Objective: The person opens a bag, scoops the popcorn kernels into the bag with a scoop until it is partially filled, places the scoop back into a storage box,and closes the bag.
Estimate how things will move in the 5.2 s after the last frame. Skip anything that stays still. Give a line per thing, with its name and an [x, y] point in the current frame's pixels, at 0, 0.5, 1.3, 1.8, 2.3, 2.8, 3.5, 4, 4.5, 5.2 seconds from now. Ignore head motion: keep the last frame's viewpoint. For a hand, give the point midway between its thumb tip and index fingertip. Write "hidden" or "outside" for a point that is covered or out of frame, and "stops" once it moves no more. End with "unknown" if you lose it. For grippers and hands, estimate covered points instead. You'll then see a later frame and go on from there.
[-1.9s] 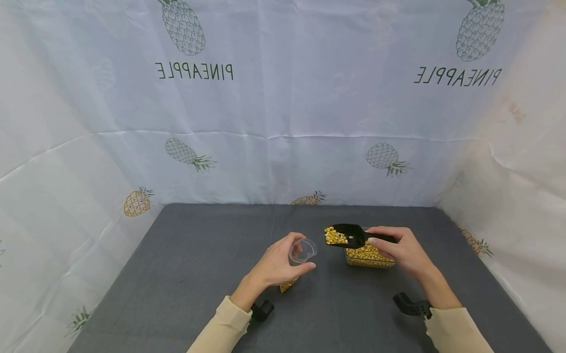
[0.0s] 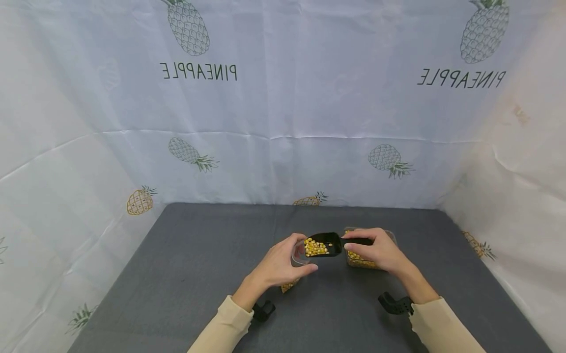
black plastic scoop: [333, 244] [330, 246] [328, 247] [326, 247] [326, 247] [324, 246] [324, 246] [325, 246] [331, 246] [343, 249]
right hand: [346, 244] [344, 246] [339, 248] [338, 247] [335, 247] [334, 248] [334, 248] [336, 248] [343, 247] [357, 249]

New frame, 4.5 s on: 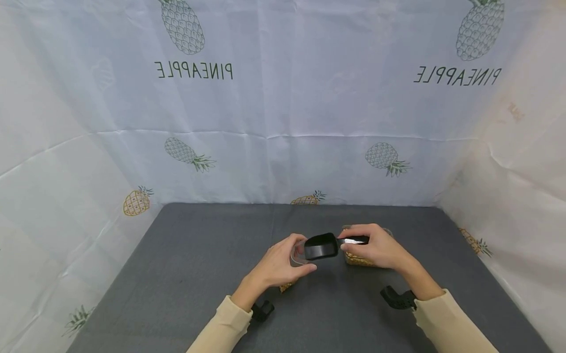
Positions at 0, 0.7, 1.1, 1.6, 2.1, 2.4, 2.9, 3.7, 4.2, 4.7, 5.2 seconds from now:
black plastic scoop: [329, 245] [341, 248] [349, 250] [360, 251] [373, 250] [378, 251] [390, 250] [395, 249] [389, 251] [383, 249] [380, 249]
right hand: [341, 246] [355, 248] [364, 250] [376, 252] [388, 251] [395, 252] [405, 252] [410, 251] [402, 253] [394, 254] [390, 254]

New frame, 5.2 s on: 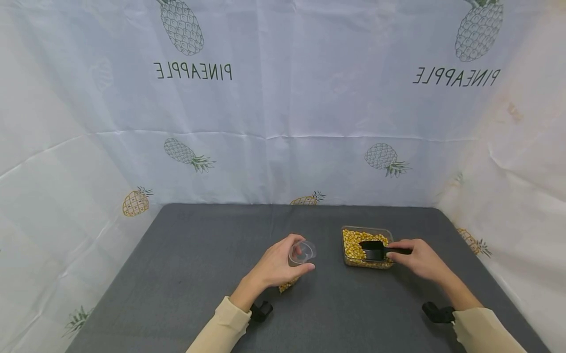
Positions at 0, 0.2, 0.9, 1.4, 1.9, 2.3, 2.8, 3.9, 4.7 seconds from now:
black plastic scoop: [379, 250] [379, 251] [374, 250] [378, 249] [383, 248] [388, 248] [389, 246] [384, 238] [368, 235]
right hand: [390, 254] [388, 254] [383, 254] [387, 253] [395, 252] [403, 252] [405, 252] [401, 243] [385, 237]

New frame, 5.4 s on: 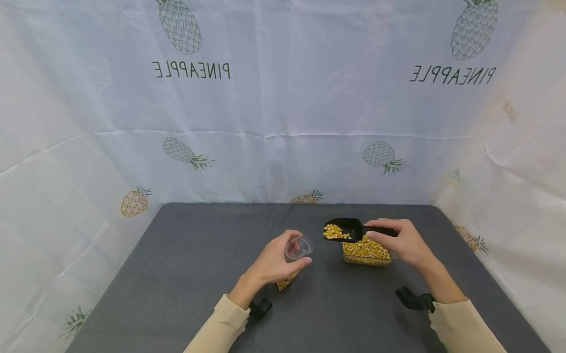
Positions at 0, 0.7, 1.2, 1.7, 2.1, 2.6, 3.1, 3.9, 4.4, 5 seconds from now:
black plastic scoop: [352, 230] [341, 234] [332, 238] [327, 241] [324, 242] [322, 243] [319, 243] [318, 243] [317, 243] [324, 240]
right hand: [369, 233] [356, 236] [347, 239] [340, 241] [336, 242] [332, 243] [329, 244] [326, 245] [326, 245] [337, 241]

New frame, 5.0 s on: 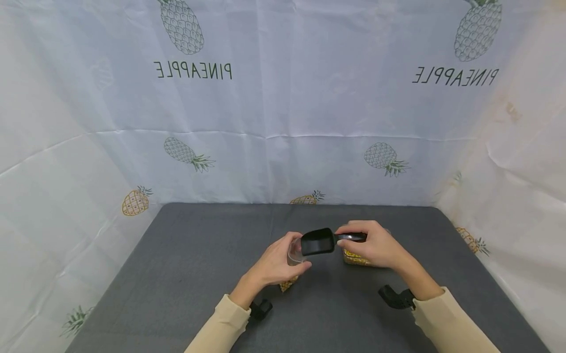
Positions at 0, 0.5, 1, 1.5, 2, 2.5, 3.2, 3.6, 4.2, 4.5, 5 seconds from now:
black plastic scoop: [325, 241] [340, 236] [356, 237] [373, 238] [385, 242] [394, 245] [393, 247] [387, 247] [382, 246] stops
right hand: [338, 243] [355, 239] [372, 240] [389, 243] [401, 246] [408, 249] [406, 250] [399, 250] [392, 250] [389, 250] [386, 250]

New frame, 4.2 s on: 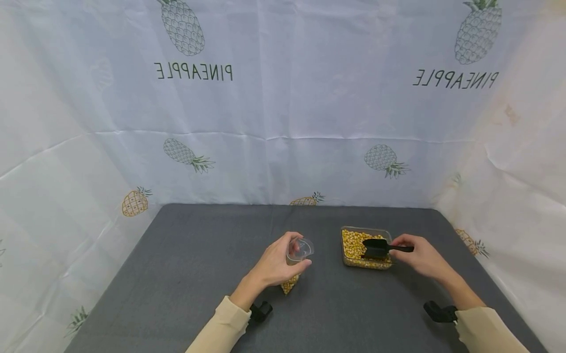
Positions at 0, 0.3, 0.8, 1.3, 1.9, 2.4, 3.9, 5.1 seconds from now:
black plastic scoop: [382, 248] [379, 248] [378, 247] [379, 248] [383, 246] [385, 245] [365, 237] [335, 239]
right hand: [392, 251] [389, 251] [386, 252] [389, 252] [395, 251] [400, 251] [380, 241] [350, 240]

